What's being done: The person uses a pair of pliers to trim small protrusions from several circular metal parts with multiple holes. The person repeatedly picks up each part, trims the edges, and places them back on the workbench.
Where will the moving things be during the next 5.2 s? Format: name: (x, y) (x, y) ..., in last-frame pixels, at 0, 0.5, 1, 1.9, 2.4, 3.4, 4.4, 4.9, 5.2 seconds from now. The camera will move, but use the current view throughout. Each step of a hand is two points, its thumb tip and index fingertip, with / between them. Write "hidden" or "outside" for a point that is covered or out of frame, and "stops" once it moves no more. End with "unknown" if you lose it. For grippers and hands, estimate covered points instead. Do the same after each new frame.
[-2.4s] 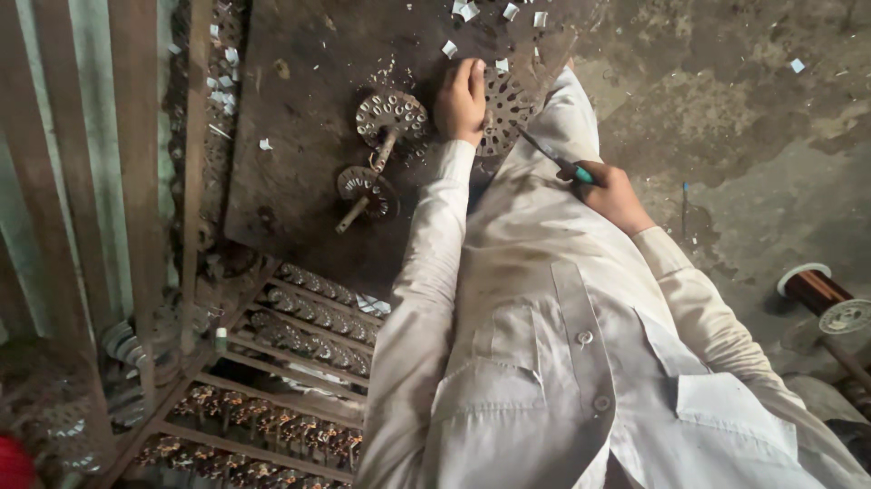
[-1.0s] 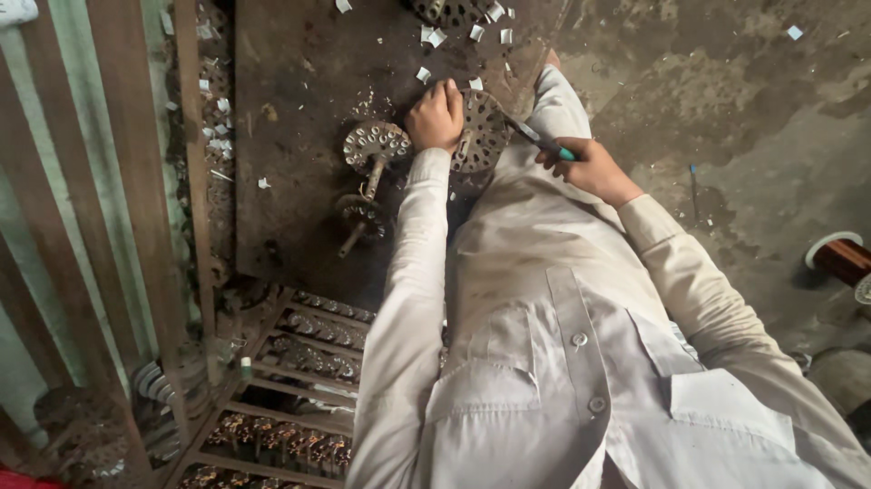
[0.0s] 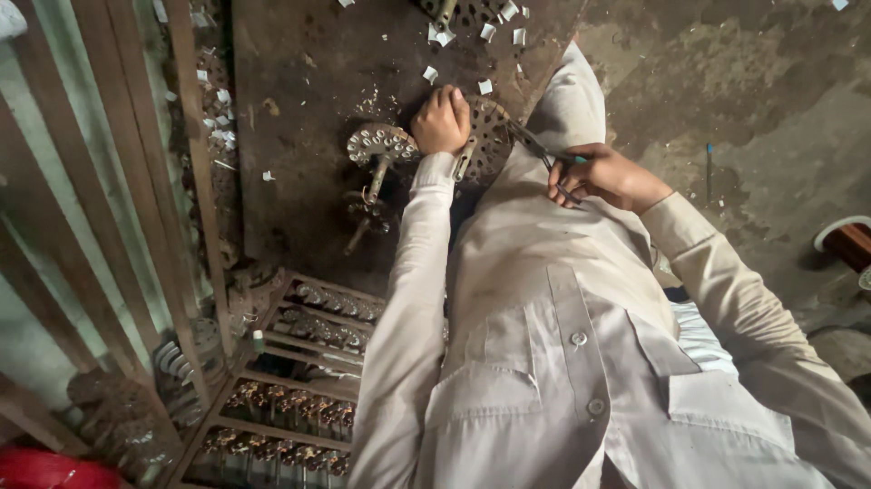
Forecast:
pliers with green handle: (542, 153) (546, 150) (544, 155) (544, 152) (562, 124) (556, 138) (555, 143) (554, 117) (562, 118)
perforated metal disc with shaft: (476, 139) (482, 141) (481, 138) (480, 143) (482, 142) (489, 143) (490, 138) stops
left hand: (458, 93)/(454, 91) (461, 94)/(457, 95) (461, 95)/(456, 93) (462, 96)/(456, 92) (465, 98)/(460, 94) (468, 100)/(464, 96) (469, 89)/(463, 84) (472, 86)/(466, 86) (477, 91)/(470, 89)
right hand: (567, 178)/(556, 180) (573, 178)/(565, 175) (571, 179)/(563, 181) (576, 191)/(573, 179) (599, 140)/(602, 138) (582, 152)/(581, 140) (584, 167)/(572, 156) (589, 134)/(572, 123) (598, 136)/(589, 137)

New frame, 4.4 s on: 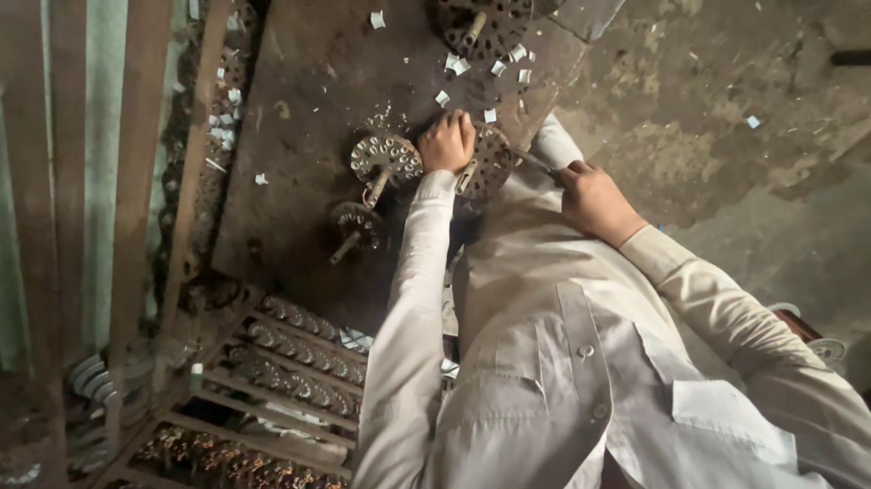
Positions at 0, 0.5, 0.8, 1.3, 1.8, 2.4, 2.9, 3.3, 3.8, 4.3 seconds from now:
pliers with green handle: (544, 168) (544, 145) (549, 151) (541, 152) (544, 160) (546, 169) (566, 163) (571, 153) (577, 144) (557, 145)
perforated metal disc with shaft: (482, 162) (483, 156) (487, 157) (478, 157) (477, 152) (480, 149) (495, 159) stops
left hand: (468, 114)/(462, 111) (471, 112)/(465, 113) (475, 116)/(469, 115) (466, 120)/(462, 120) (463, 113)/(459, 113) (455, 144)/(457, 121) (499, 158)/(496, 158) (504, 161)/(496, 160) (506, 167)/(501, 164) (510, 171)/(503, 169)
right hand: (570, 192)/(558, 181) (575, 162)/(560, 152) (581, 170)/(572, 170) (571, 164)/(563, 159) (580, 170)/(560, 167) (564, 196)/(554, 187) (587, 178)/(583, 174) (612, 177)/(603, 160) (605, 156)/(593, 156) (587, 159)/(566, 147)

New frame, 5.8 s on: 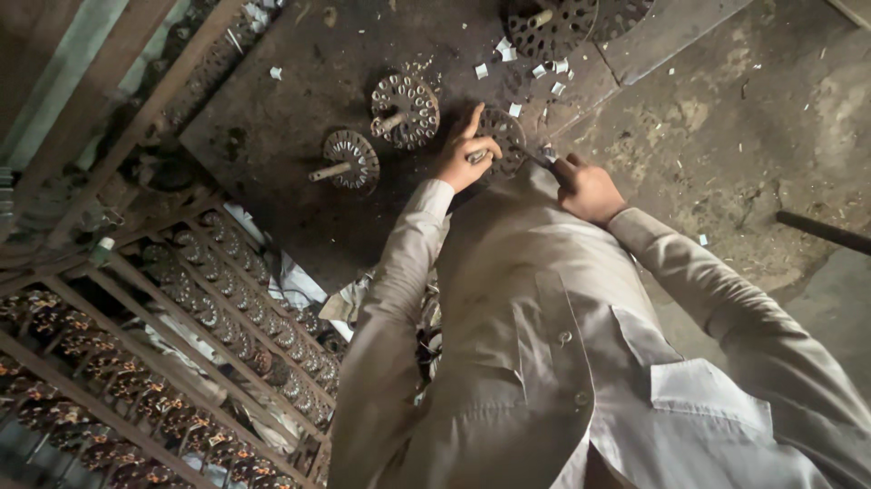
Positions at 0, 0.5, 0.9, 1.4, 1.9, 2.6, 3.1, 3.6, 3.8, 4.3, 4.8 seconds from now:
pliers with green handle: (550, 166) (547, 169) (552, 160) (539, 163) (538, 151) (544, 159) (549, 161) (547, 168) (546, 168) (541, 168) (541, 159)
left hand: (489, 155)/(494, 153) (490, 152)/(498, 148) (486, 143)/(482, 102) (487, 142)/(481, 103) (494, 134)/(483, 96) (485, 137)/(461, 99) (471, 147)/(458, 110) (469, 131)/(460, 118) (470, 133)/(461, 121) (468, 137)/(466, 124) (459, 135)/(456, 119)
right hand: (564, 190)/(557, 174) (566, 197)/(553, 189) (572, 184)/(560, 183) (556, 184)/(552, 180) (559, 180)/(555, 158) (565, 183)/(550, 177) (571, 185)/(560, 175) (563, 192)/(558, 187) (565, 188)/(561, 189) (558, 194)/(547, 170) (556, 178)/(537, 163)

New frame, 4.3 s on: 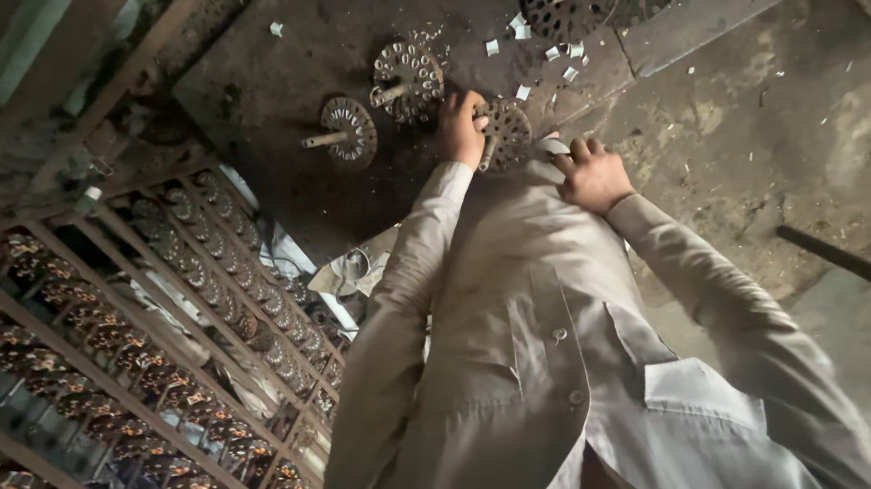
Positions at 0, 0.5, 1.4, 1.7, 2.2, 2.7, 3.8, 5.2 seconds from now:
pliers with green handle: (553, 158) (554, 148) (541, 139) (545, 145) (544, 153) (534, 159) (534, 156) (534, 166)
perforated metal disc with shaft: (499, 136) (495, 129) (499, 131) (494, 131) (488, 128) (484, 130) (492, 117) (503, 125)
left hand: (481, 119)/(480, 105) (471, 117)/(470, 99) (486, 116)/(470, 105) (476, 137)/(452, 121) (475, 154)/(444, 129) (477, 137)/(472, 130) (476, 119)/(457, 94) (501, 128)/(494, 95)
right hand: (567, 185)/(559, 160) (567, 169)/(550, 152) (562, 165)/(557, 147) (557, 171)/(552, 139) (548, 163)/(555, 152) (532, 171)/(528, 170) (565, 186)/(540, 156) (553, 188)/(537, 174)

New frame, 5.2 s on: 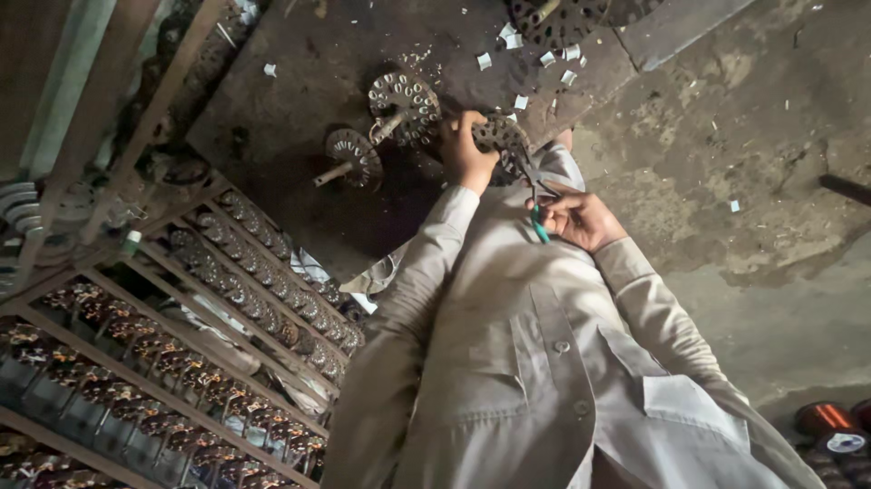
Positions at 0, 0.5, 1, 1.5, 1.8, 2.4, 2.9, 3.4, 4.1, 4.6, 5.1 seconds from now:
pliers with green handle: (533, 183) (538, 169) (533, 169) (536, 163) (532, 163) (520, 162) (509, 159) (514, 164) (539, 164) (510, 105) (522, 75)
perforated metal disc with shaft: (497, 148) (499, 146) (498, 152) (497, 150) (497, 151) (495, 148) (481, 149) (481, 147) (470, 137) (465, 152) (467, 147)
left hand: (496, 151)/(484, 122) (482, 149)/(483, 120) (475, 144)/(479, 123) (473, 140)/(477, 129) (471, 143)/(478, 132) (471, 143)/(475, 134) (441, 125)/(449, 141) (435, 126)/(444, 150) (454, 160)/(455, 154) (450, 148)/(454, 152) (452, 153)/(454, 157)
right hand: (554, 205)/(537, 191) (553, 197)/(526, 181) (555, 191)/(539, 182) (552, 182)/(531, 182) (541, 177)/(531, 176) (537, 190)/(538, 171) (517, 177)/(519, 176) (515, 183)/(504, 186) (549, 185)/(534, 171) (523, 145)/(519, 107) (487, 153)/(491, 145)

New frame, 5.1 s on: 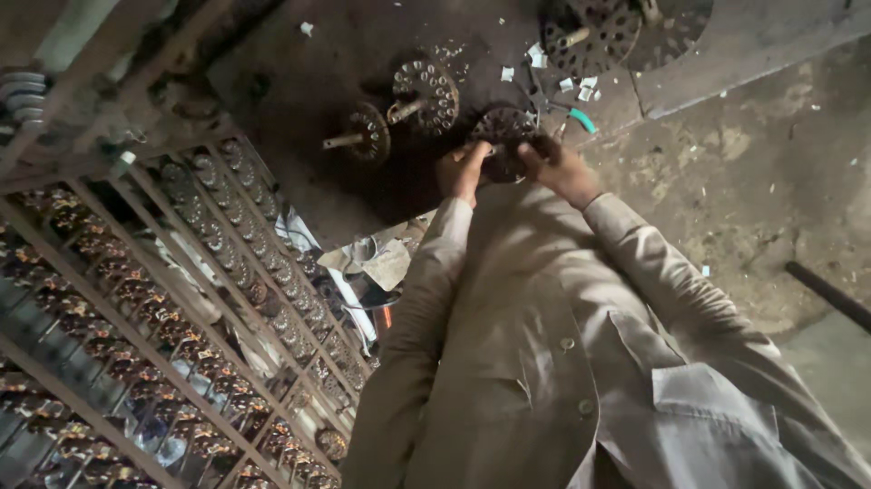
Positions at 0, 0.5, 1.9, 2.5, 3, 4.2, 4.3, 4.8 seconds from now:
perforated metal disc with shaft: (504, 143) (532, 119) (543, 110) (568, 109) (576, 111) (570, 110) (561, 106) (557, 100)
left hand: (487, 146)/(487, 150) (523, 164)/(491, 103) (554, 139)/(539, 119) (561, 117)/(566, 69) (559, 106)/(566, 84) (554, 85)/(565, 77) (538, 77)/(542, 68) (538, 99)/(527, 104)
right hand: (524, 151)/(527, 147) (543, 156)/(572, 94) (573, 127)/(579, 112) (578, 124)/(581, 122) (572, 135)/(592, 118) (576, 138)/(600, 111) (574, 131)/(594, 113) (583, 122)/(578, 117)

